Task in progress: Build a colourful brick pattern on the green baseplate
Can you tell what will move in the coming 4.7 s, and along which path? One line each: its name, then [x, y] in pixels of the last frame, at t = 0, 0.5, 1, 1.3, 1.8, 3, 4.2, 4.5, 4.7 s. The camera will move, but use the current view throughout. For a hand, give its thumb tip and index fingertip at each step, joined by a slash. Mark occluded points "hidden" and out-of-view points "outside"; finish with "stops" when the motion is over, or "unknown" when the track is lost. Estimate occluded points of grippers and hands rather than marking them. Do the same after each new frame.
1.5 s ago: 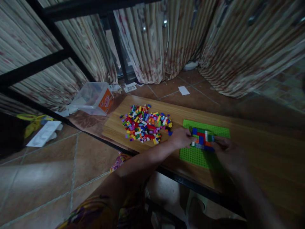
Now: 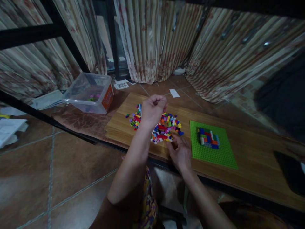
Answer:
small lime green brick: hidden hidden hidden hidden hidden hidden hidden [187, 138] [210, 143]
left hand: [165, 99]/[167, 102] [169, 125]/[173, 128] [175, 128]/[174, 130] [177, 127]/[177, 130] [179, 127]/[180, 127] [161, 128]/[165, 126] [163, 119]/[163, 121] [173, 121]/[173, 123] [189, 132]/[190, 133]
right hand: [169, 142]/[171, 135] [177, 135]/[175, 132] [182, 128]/[177, 131] [183, 126]/[179, 130] [184, 123]/[180, 129] [172, 132]/[171, 132] [171, 120]/[169, 122] [195, 137]/[190, 135] [215, 145]/[210, 141]

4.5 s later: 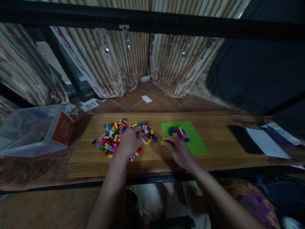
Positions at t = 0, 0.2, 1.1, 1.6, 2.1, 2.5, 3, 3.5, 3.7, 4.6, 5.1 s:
small lime green brick: [162, 142] [183, 140] [178, 137] [178, 138] [177, 136] stops
left hand: [142, 133]/[144, 134] [160, 138]/[162, 138] [173, 143]/[175, 138] [174, 143]/[174, 137] [173, 150]/[176, 138] [173, 149]/[176, 141] [173, 148]/[177, 138] [172, 165]/[167, 151] [175, 167]/[168, 153] [176, 168]/[169, 154] [176, 173]/[171, 158]
right hand: [165, 142]/[161, 141] [185, 141]/[181, 139] [181, 137]/[178, 138] [184, 137]/[179, 136] [186, 150]/[179, 139] [183, 148]/[178, 140] [182, 147]/[175, 140] [204, 154]/[201, 143] [200, 158]/[195, 146] [197, 161]/[192, 149] [198, 161]/[193, 149]

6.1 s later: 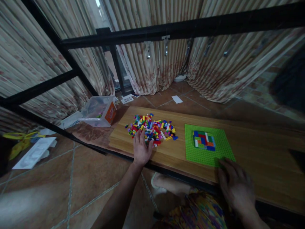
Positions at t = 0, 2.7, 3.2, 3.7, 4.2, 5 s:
red brick: hidden hidden [184, 149] [210, 157] [197, 153] [177, 155]
small yellow and pink brick piece: hidden hidden [186, 153] [214, 160] [199, 156] [183, 152]
left hand: [152, 141]/[145, 130] [146, 133]/[148, 130] [185, 150]/[185, 148] [211, 157]/[211, 158] [198, 154]/[197, 152] [180, 158]/[179, 154]
right hand: [219, 171]/[220, 161] [218, 172]/[219, 162] [216, 168]/[214, 159] [215, 165]/[210, 156] [201, 160]/[197, 152] [180, 153]/[177, 153]

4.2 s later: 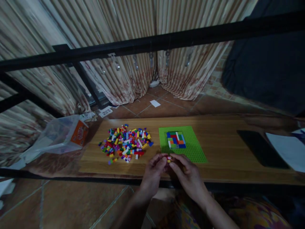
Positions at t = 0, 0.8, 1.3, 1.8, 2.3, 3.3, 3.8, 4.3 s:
red brick: [167, 157] [151, 164] [145, 161] [139, 160] [144, 164] [156, 164] [156, 162] [185, 149]
small yellow and pink brick piece: [169, 160] [157, 159] [150, 159] [144, 147] hidden hidden hidden hidden
left hand: [167, 158]/[168, 157] [154, 167]/[153, 163] [145, 164]/[145, 160] [138, 164]/[138, 160] [140, 163]/[144, 161] [114, 159]/[113, 153] [105, 155]/[101, 147] [129, 160]/[132, 155]
right hand: [171, 164]/[168, 156] [153, 161]/[153, 162] [149, 155]/[149, 157] [145, 149]/[144, 145] [144, 169]/[143, 162] [156, 168]/[158, 162] [155, 166]/[157, 160] [185, 151]/[184, 148]

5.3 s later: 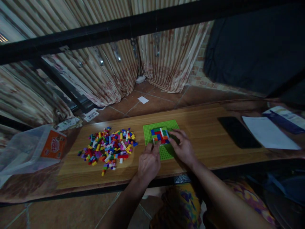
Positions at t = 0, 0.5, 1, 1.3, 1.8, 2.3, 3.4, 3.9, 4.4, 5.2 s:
small lime green brick: hidden hidden hidden [159, 145] [170, 144] [171, 149] [166, 140] stops
left hand: [157, 152]/[160, 141] [157, 154]/[161, 142] [156, 154]/[160, 142] [161, 150]/[158, 140] [171, 147]/[168, 139] [167, 146]/[167, 146] [164, 139]/[152, 129] [165, 140]/[152, 129] [151, 163]/[145, 149] [154, 165]/[153, 154]
right hand: [169, 139]/[168, 133] [164, 138]/[167, 131] [165, 137]/[167, 130] [178, 139]/[174, 137] [173, 148]/[169, 145] [173, 151]/[169, 149] [170, 142]/[167, 136] [170, 141]/[168, 137] [183, 149]/[179, 143] [220, 135]/[228, 128]

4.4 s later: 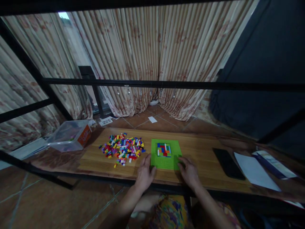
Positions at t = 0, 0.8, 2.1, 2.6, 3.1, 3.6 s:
left hand: [154, 166]/[151, 154] [156, 168]/[156, 161] stops
right hand: [180, 163]/[178, 158] [211, 158]/[218, 156] [219, 158]/[235, 160] [224, 157]/[234, 159] [235, 160]/[238, 159] [257, 156]/[252, 159]

